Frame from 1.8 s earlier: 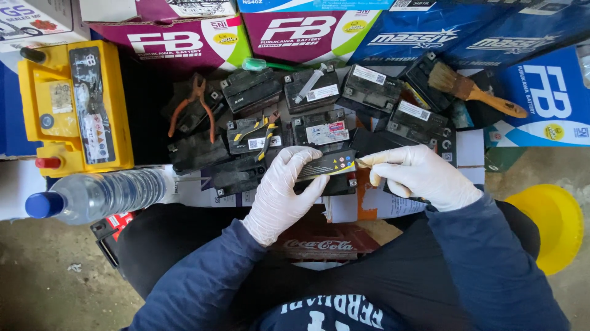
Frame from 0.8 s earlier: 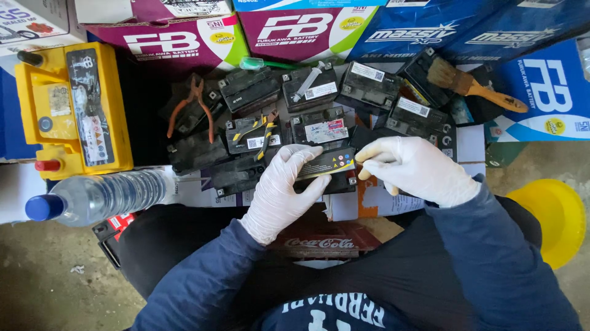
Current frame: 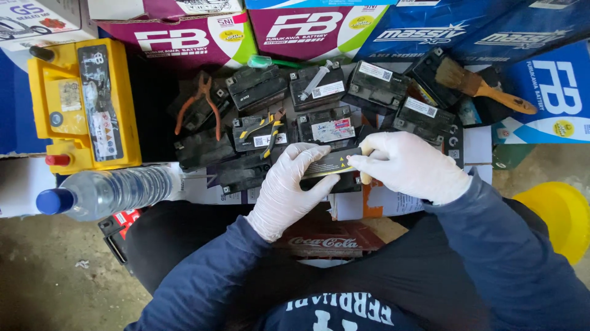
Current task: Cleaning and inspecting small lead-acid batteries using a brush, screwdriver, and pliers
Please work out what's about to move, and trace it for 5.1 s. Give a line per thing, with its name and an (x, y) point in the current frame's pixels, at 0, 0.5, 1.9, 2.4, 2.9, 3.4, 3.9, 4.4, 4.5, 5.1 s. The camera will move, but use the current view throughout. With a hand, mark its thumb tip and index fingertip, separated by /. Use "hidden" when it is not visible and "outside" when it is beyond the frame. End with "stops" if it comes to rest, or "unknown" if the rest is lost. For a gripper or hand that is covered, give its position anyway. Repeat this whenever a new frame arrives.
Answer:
black battery cover strip with warning symbols: (332, 164) (329, 164) (292, 107) (252, 103) (252, 93) (252, 92) hidden hidden hidden hidden
screwdriver with black and orange handle: hidden hidden (418, 161) (439, 127) (426, 129) (413, 128) (400, 121) stops
left hand: (335, 178)/(329, 149) (330, 182)/(324, 148) (267, 123)/(273, 124) (227, 113)/(230, 107) (238, 99)/(234, 82) (246, 102)/(232, 81) (286, 117)/(280, 105) (292, 114)/(281, 113) (295, 113)/(284, 111) (298, 121)/(279, 125)
right hand: (351, 160)/(353, 168) (355, 162)/(353, 166) (397, 97)/(373, 114) (440, 83)/(417, 78) (418, 111)/(416, 84) (418, 110)/(399, 113) (408, 113)/(388, 98) (404, 116)/(384, 101) stops

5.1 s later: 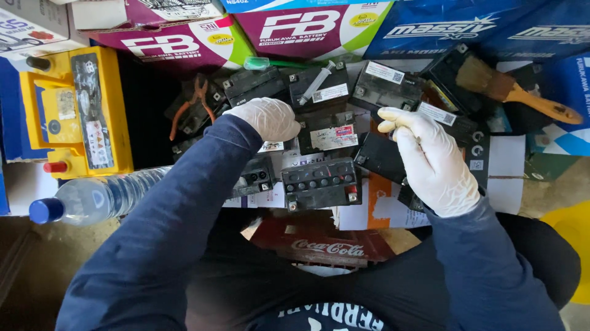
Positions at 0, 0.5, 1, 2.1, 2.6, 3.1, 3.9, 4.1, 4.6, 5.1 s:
black battery cover strip with warning symbols: hidden hidden (268, 88) (387, 87) stops
screwdriver with black and orange handle: (395, 134) (395, 136) hidden hidden hidden (376, 142) (385, 136) (388, 135) (373, 150) (373, 150)
yellow and black cutting pliers: (258, 139) (258, 139) (258, 139) (258, 139) (258, 139) (258, 139) (260, 137) (253, 123) (305, 183) (332, 191)
left hand: (299, 125)/(281, 127) (299, 125)/(282, 126) (267, 100)/(272, 79) (384, 68)/(396, 48) (336, 117)/(351, 94) (227, 126)/(226, 106) (262, 149)/(260, 112) (259, 144)/(244, 100) (317, 212)/(314, 159) (281, 220)/(268, 162)
right hand: (403, 131)/(382, 113) (402, 132)/(383, 114) (415, 126)/(392, 106) (427, 134)/(409, 124) (403, 139)/(398, 124) (374, 147)/(375, 120) (371, 142)/(376, 118) (378, 138)/(380, 117) (311, 214)/(324, 141) (337, 210)/(334, 165)

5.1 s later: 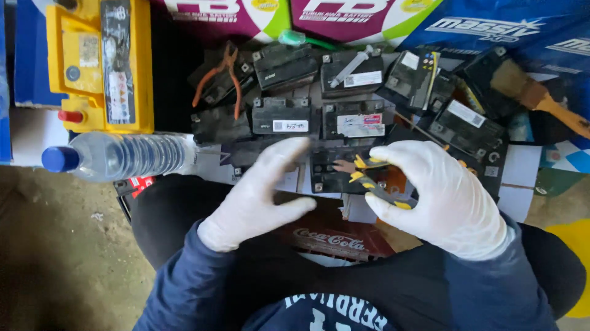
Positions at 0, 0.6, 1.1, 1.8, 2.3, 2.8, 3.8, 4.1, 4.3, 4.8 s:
yellow and black cutting pliers: (371, 177) (351, 177) (352, 175) (347, 175) (352, 175) (349, 180) (352, 175) (350, 178) (351, 174) (357, 173)
left hand: (310, 202)/(307, 141) (315, 200)/(314, 144) (315, 200)/(314, 145) (314, 200)/(314, 146) (315, 201)/(314, 144) (308, 189)/(312, 160) (314, 175)/(314, 169) (315, 174)/(314, 168) (317, 172)/(317, 167) (321, 170)/(320, 166)
right hand: (370, 197)/(374, 151) (353, 193)/(349, 152) (354, 188)/(352, 151) (346, 188)/(342, 153) (354, 187)/(353, 153) (350, 188)/(347, 162) (348, 185)/(350, 154) (346, 184)/(349, 157) (350, 184)/(355, 154) (354, 184)/(360, 152)

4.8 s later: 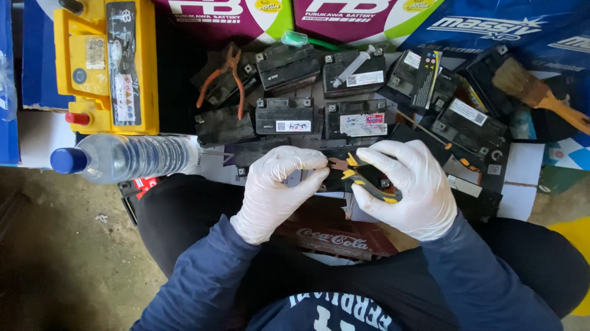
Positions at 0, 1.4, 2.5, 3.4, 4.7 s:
yellow and black cutting pliers: (360, 171) (389, 159) (388, 157) stops
green toothbrush: (322, 44) (322, 44) (327, 44) (314, 62) (333, 65)
left hand: (324, 168)/(323, 165) (295, 129)/(304, 116) (276, 30)/(280, 38) (270, 69)/(266, 58) (289, 74)/(286, 50)
right hand: (357, 182)/(362, 150) (387, 168)/(397, 135) (382, 169)/(392, 135) stops

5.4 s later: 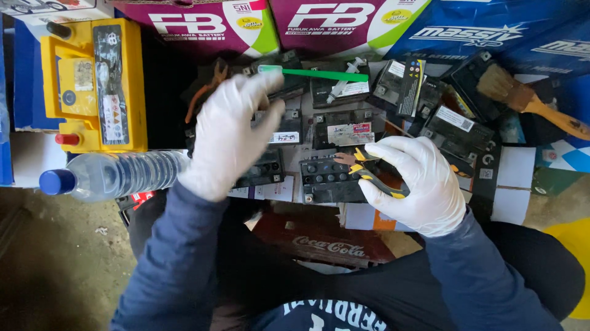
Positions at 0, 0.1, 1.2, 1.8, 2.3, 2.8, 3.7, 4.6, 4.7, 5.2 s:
yellow and black cutting pliers: (366, 166) (364, 167) (364, 171) (366, 172) (363, 176) (357, 180) (352, 172) (351, 175) stops
left hand: (278, 105)/(279, 76) (281, 124)/(287, 99) (310, 172)/(311, 167) (310, 165)/(315, 163) (310, 167)/(320, 143) (312, 166)/(325, 137) (315, 173)/(329, 142) (313, 177)/(331, 144) stops
right hand: (365, 178)/(371, 145) (363, 180)/(370, 146) (361, 184)/(368, 150) (365, 186)/(372, 152) (359, 188)/(364, 156) (355, 193)/(356, 162) (360, 178)/(384, 118) (357, 181)/(369, 150) (355, 186)/(370, 149) (356, 185)/(374, 159)

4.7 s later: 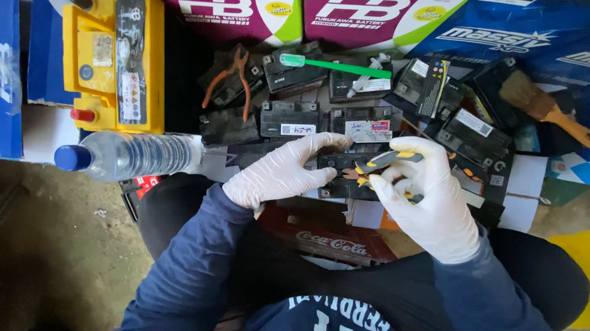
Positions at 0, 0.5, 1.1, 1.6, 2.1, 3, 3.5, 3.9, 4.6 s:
yellow and black cutting pliers: (372, 172) (373, 175) (374, 175) (370, 176) (375, 175) (384, 168) (385, 163) (384, 163) (406, 156)
left hand: (332, 171)/(350, 140) (330, 173)/(350, 140) (331, 172)/(349, 142) (335, 170)/(350, 142) (334, 171)/(348, 142) (347, 166)/(354, 147) (354, 161)/(355, 154) (356, 162)/(355, 153) (280, 126)/(281, 116)
right hand: (375, 183)/(394, 147) (375, 183)/(396, 158) (380, 177)/(399, 153) (373, 177)/(399, 154) (371, 176)/(394, 157) (388, 168)/(417, 147) (394, 162)/(423, 144) (391, 162)/(424, 144) (420, 157)/(455, 142)

